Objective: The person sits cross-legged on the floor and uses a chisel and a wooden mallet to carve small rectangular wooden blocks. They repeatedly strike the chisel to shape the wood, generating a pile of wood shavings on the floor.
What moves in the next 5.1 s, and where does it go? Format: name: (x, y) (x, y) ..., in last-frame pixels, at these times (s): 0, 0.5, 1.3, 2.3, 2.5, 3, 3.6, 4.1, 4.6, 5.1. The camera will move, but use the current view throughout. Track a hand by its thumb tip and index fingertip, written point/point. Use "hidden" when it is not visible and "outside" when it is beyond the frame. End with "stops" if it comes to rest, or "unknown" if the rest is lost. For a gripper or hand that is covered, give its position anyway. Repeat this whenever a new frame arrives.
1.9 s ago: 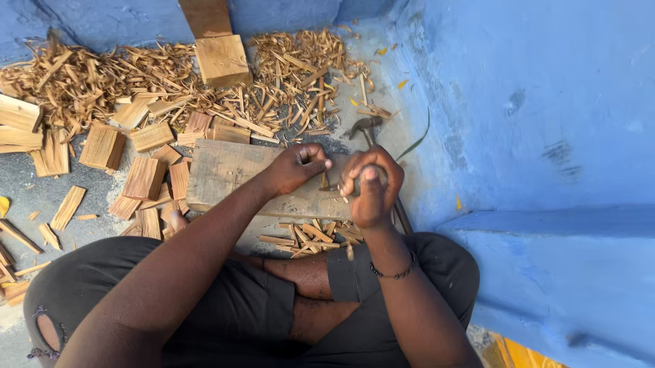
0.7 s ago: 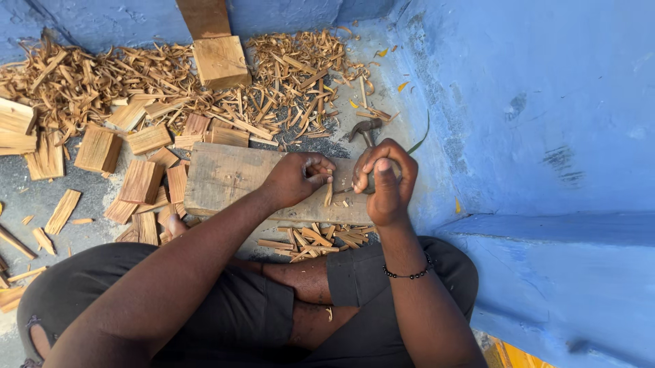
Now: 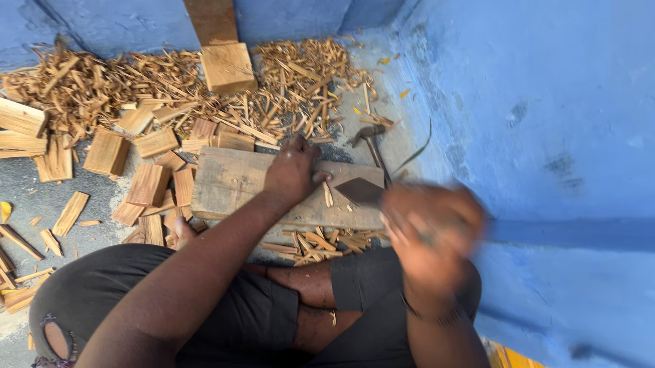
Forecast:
wide chisel with dark grip: (394, 206) (364, 194) (356, 207) (381, 191) (395, 185) (391, 185) (398, 181) (391, 181) stops
thin wooden peg: (327, 193) (329, 192) (330, 195) (328, 197) (325, 194) (304, 192) (136, 116) hidden hidden hidden
small rectangular wooden block: (156, 142) (156, 142) (156, 142) (156, 142) (156, 142) (156, 142) (156, 142) (171, 140) (189, 142) (233, 148)
left hand: (332, 179)/(318, 153) (332, 180)/(319, 160) (333, 182)/(321, 163) (330, 184)/(323, 162) (320, 185)/(329, 176) (297, 194)/(298, 176) (136, 126)/(106, 120) (165, 142)/(168, 126) (164, 128)/(159, 121) (259, 158)/(249, 131)
right hand: (447, 241)/(424, 231) (402, 172)/(381, 181) (376, 204)/(356, 201) (436, 159)/(408, 168) (457, 151)/(430, 162) (439, 145)/(416, 156) (446, 141)/(421, 152) (438, 146)/(414, 151) (429, 145)/(406, 151) (430, 141)/(407, 152)

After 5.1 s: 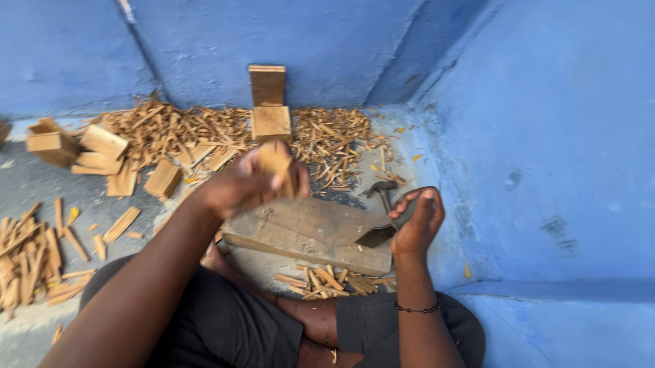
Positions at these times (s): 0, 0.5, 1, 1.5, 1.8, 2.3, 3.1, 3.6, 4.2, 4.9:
wide chisel with dark grip: (396, 222) (393, 224) (391, 226) (386, 227) (385, 229) (375, 225) (390, 214) (405, 221) (383, 210) (380, 209)
small rectangular wooden block: (276, 168) (301, 209) (314, 232) (321, 223) (325, 224) (331, 228) (336, 232) stops
left hand: (290, 183)/(286, 163) outside (310, 247)/(317, 217) (325, 227)/(330, 211) (327, 236)/(331, 213) (329, 241)/(334, 212) (335, 247)/(342, 217) (338, 247)/(341, 219) (340, 251)/(343, 221) (340, 252)/(342, 223)
right hand: (431, 191)/(412, 200) (428, 193)/(409, 202) (425, 195)/(406, 204) (411, 193)/(397, 205) (408, 199)/(395, 206) (382, 218)/(372, 214) (407, 193)/(403, 200) (407, 193)/(420, 196) (407, 177)/(409, 186) (400, 177)/(402, 187)

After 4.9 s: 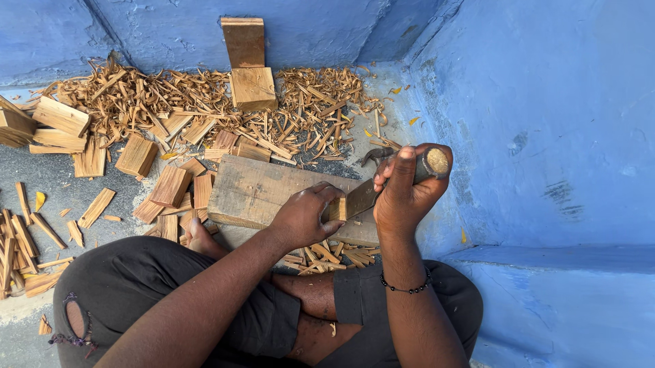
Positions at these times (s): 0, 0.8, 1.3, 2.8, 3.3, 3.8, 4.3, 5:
wide chisel with dark grip: (385, 182) (382, 186) (374, 187) (371, 186) (370, 190) (376, 193) (380, 193) (376, 188)
right hand: (407, 146)/(409, 158) (402, 147)/(408, 159) (376, 158)/(388, 164) (377, 155)/(391, 161) (372, 161)/(388, 166) (378, 161)/(394, 166) (383, 169)/(400, 175) (376, 158)/(387, 163)

